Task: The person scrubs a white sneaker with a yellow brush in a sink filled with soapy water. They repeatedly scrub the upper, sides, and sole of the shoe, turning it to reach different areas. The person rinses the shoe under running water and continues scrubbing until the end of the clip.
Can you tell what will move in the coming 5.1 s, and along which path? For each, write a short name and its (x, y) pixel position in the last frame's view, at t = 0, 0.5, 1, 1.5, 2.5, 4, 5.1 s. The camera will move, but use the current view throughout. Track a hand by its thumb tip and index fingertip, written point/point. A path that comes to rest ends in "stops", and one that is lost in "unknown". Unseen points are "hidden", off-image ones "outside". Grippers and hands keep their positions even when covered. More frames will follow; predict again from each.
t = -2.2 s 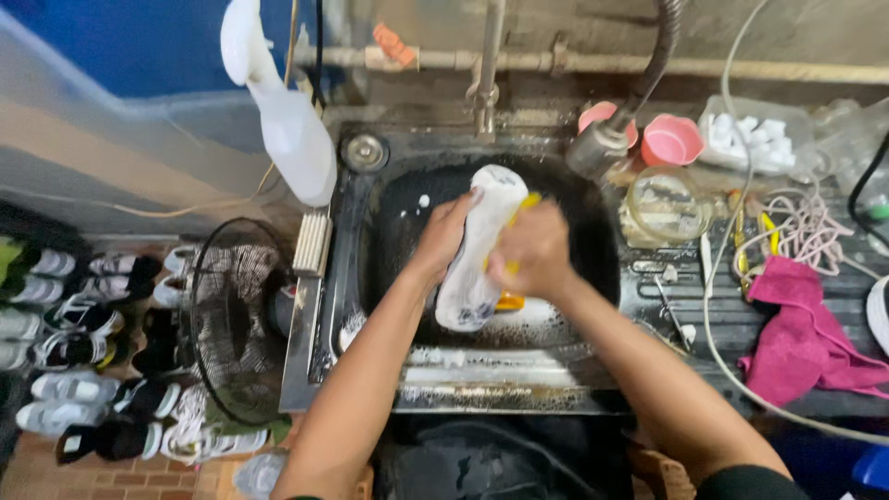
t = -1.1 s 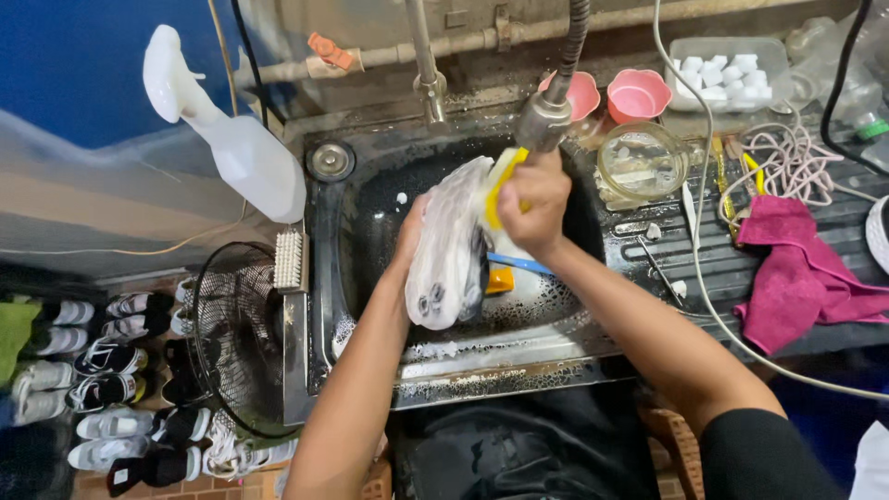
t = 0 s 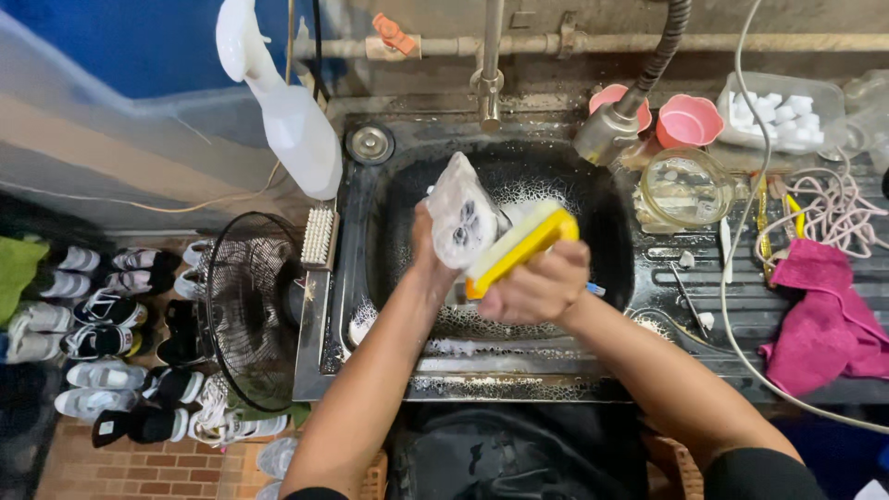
black sneaker with white sole: (460, 218) (458, 220) (471, 247) (506, 206) (467, 217) (482, 216) (489, 226)
yellow scrub brush: (521, 247) (551, 198) (487, 203) (551, 158) (525, 223) (511, 259) (545, 214)
left hand: (428, 202)/(463, 203) (425, 198)/(467, 197) (450, 183)/(468, 210) (508, 209)/(504, 217) (500, 211)/(491, 206) (506, 219)/(508, 213) (474, 194)/(480, 206)
right hand: (494, 291)/(512, 297) (536, 219)/(546, 244) (489, 308)/(488, 233) (505, 242)/(547, 180) (510, 253)/(536, 264) (481, 308)/(514, 314) (526, 249)/(545, 261)

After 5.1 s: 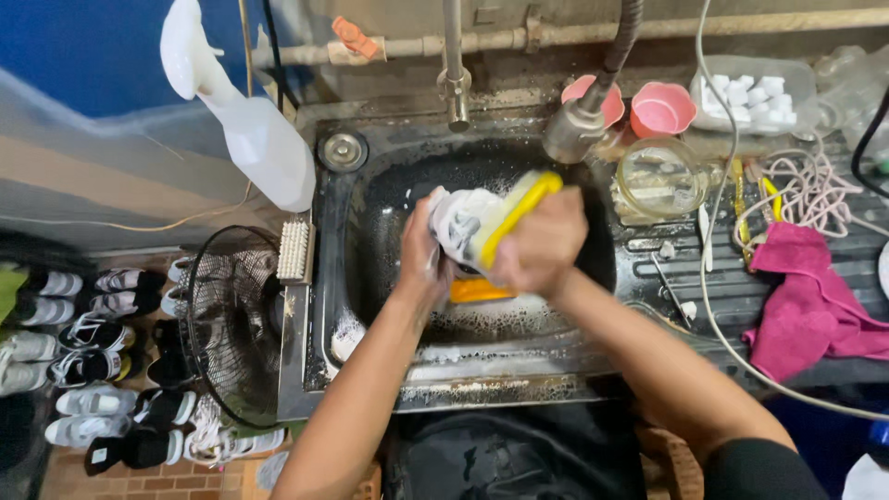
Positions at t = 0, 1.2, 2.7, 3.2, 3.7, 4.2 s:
black sneaker with white sole: (465, 231) (438, 209) (485, 208) (457, 204) (461, 222) (473, 222)
yellow scrub brush: (515, 218) (486, 207) (540, 191) (540, 142) (524, 186) (494, 240)
left hand: (448, 200)/(454, 211) (401, 188)/(414, 189) (442, 235)/(451, 225) (436, 207)/(419, 234) (456, 226)/(418, 251) (462, 215)/(453, 246)
right hand: (498, 255)/(520, 265) (481, 214)/(495, 225) (556, 160)/(523, 174) (538, 164)/(539, 157) (517, 176)/(533, 188) (477, 231)/(498, 246)

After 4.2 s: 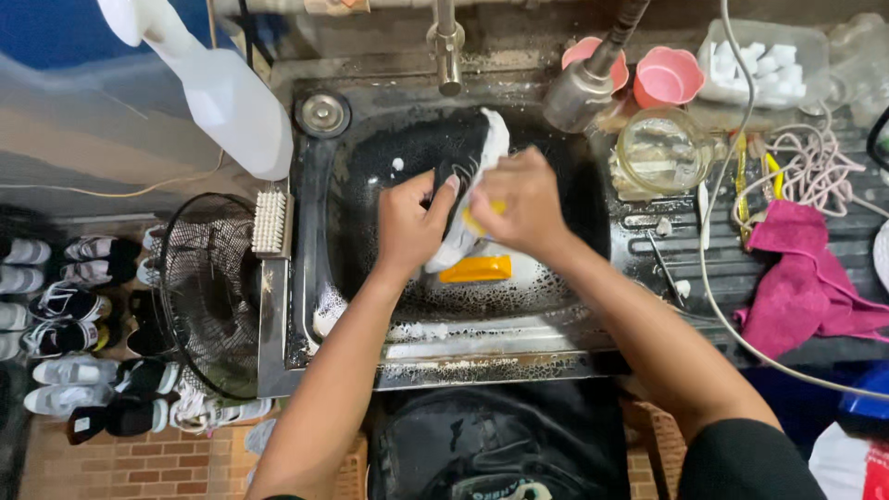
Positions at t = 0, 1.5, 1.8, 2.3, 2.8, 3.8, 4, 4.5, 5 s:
black sneaker with white sole: (463, 192) (447, 185) (468, 199) (462, 196) (474, 191) (457, 219) (468, 224) (450, 192) (439, 203)
yellow scrub brush: (485, 212) (459, 243) (462, 244) (525, 163) (510, 195) (508, 176) (539, 146) (453, 250) (459, 220)
left hand: (450, 184)/(440, 218) (440, 186)/(450, 209) (437, 182)/(446, 194) (431, 176)/(443, 182) (449, 191)/(457, 175) (463, 204)/(481, 202) (475, 214)/(491, 208) (435, 179)/(443, 175) (423, 174)/(439, 172)
right hand: (467, 202)/(489, 219) (415, 296)/(461, 299) (449, 285)/(480, 296) (535, 152)/(537, 174) (493, 225)/(515, 242) (494, 173)/(508, 191) (541, 124)/(550, 121) (422, 264)/(454, 274) (431, 217)/(457, 228)

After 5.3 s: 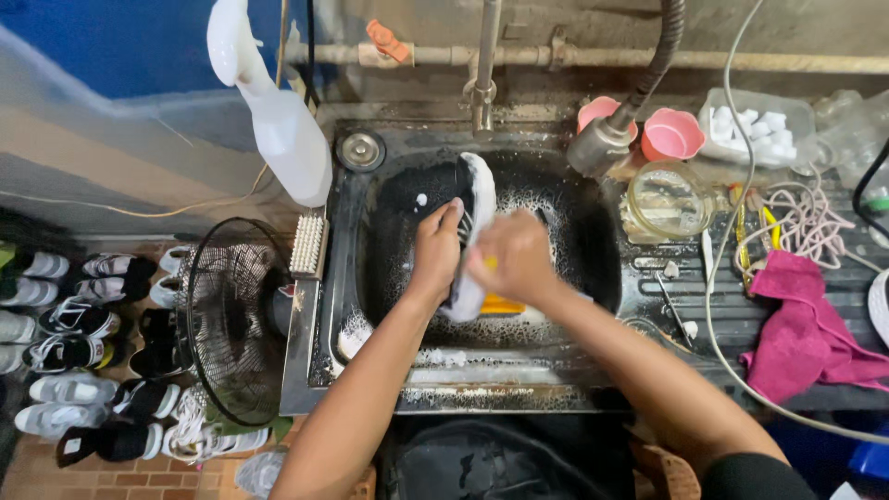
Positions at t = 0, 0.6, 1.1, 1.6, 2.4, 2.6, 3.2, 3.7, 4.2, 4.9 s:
black sneaker with white sole: (469, 236) (471, 235) (465, 227) (472, 226) (489, 247) (489, 260) (498, 251) (471, 242) (470, 237) (464, 232)
yellow scrub brush: (492, 258) (494, 260) (494, 241) (546, 171) (531, 234) (544, 204) (543, 203) (507, 229) (468, 288) (471, 262)
left hand: (461, 209)/(472, 208) (459, 210)/(468, 208) (454, 202)/(457, 200) (452, 183)/(473, 193) (487, 218)/(496, 244) (492, 228)/(490, 256) (512, 219)/(509, 238) (472, 201)/(477, 216) (458, 201)/(465, 216) (458, 199)/(464, 215)
right hand: (467, 255)/(488, 267) (469, 259)/(490, 272) (482, 235)/(500, 248) (545, 176)/(536, 194) (490, 271)/(515, 285) (533, 212)/(539, 231) (524, 213)/(541, 234) (477, 255)/(502, 263) (440, 340)/(478, 346) (455, 291)/(491, 300)

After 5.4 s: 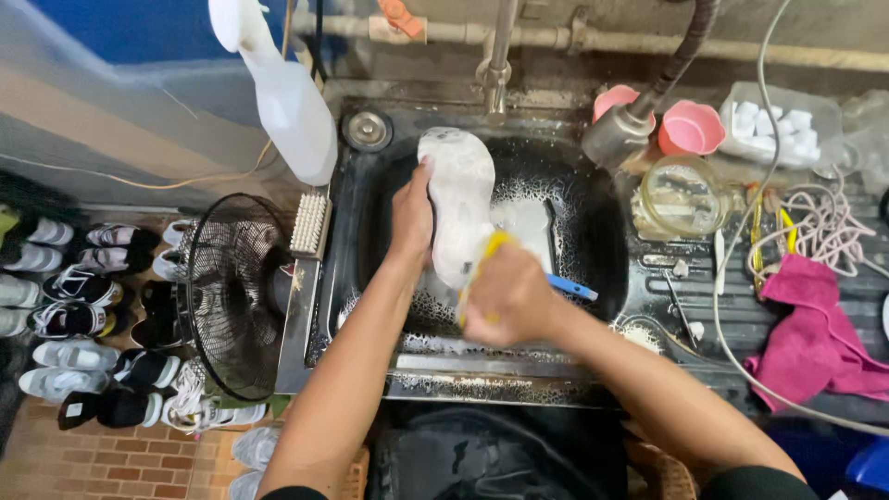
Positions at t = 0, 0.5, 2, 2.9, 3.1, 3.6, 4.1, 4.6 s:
black sneaker with white sole: (458, 208) (493, 240) (499, 249) (521, 212) (522, 213) (481, 211) (480, 212) (499, 228)
yellow scrub brush: (481, 274) (538, 196) (565, 201) (526, 252) (579, 168) (496, 256) (515, 225) (557, 199)
left hand: (437, 168)/(452, 182) (498, 201)/(501, 215) (497, 219)/(487, 246) (517, 246)/(503, 257) (502, 219)/(508, 227) (506, 213)/(490, 207) (490, 214)/(482, 201) (491, 252)/(501, 231)
right hand: (462, 318)/(497, 324) (539, 182)/(552, 211) (554, 210)/(564, 232) (559, 169)/(511, 199) (555, 175)/(565, 177) (474, 293)/(506, 307) (504, 210)/(524, 233) (532, 220)/(553, 233)

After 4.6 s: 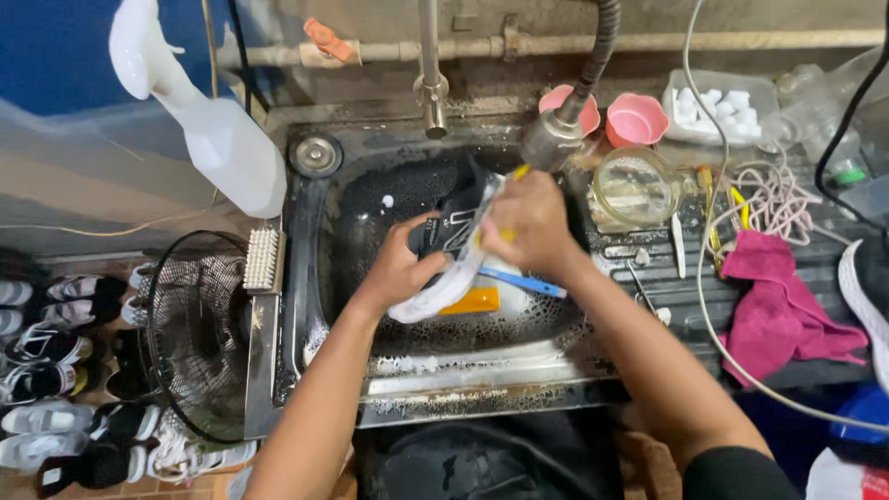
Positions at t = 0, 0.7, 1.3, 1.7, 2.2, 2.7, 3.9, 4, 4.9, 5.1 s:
black sneaker with white sole: (451, 243) (454, 241) (449, 242) (446, 243) (439, 234) (439, 230) (427, 231) (427, 231) (420, 249) (418, 251)
yellow scrub brush: (501, 208) (524, 179) (487, 206) (471, 220) (474, 234) (512, 187) (447, 234) (469, 217) (481, 219) (444, 267)
left hand: (446, 268)/(453, 246) (436, 255)/(438, 250) (433, 237)/(442, 249) (439, 238)/(447, 249) (418, 233)/(427, 242) (416, 230)/(422, 237) (431, 226)/(432, 233) (434, 227)/(435, 223) (454, 238)/(448, 253) (455, 236)/(449, 255)
right hand: (479, 232)/(504, 243) (525, 162)/(531, 171) (488, 201)/(504, 233) (464, 225)/(484, 248) (459, 261)/(483, 273) (524, 167)/(524, 184) (438, 262)/(465, 277) (471, 219)/(487, 256) (466, 235)/(497, 265) (424, 317)/(461, 327)

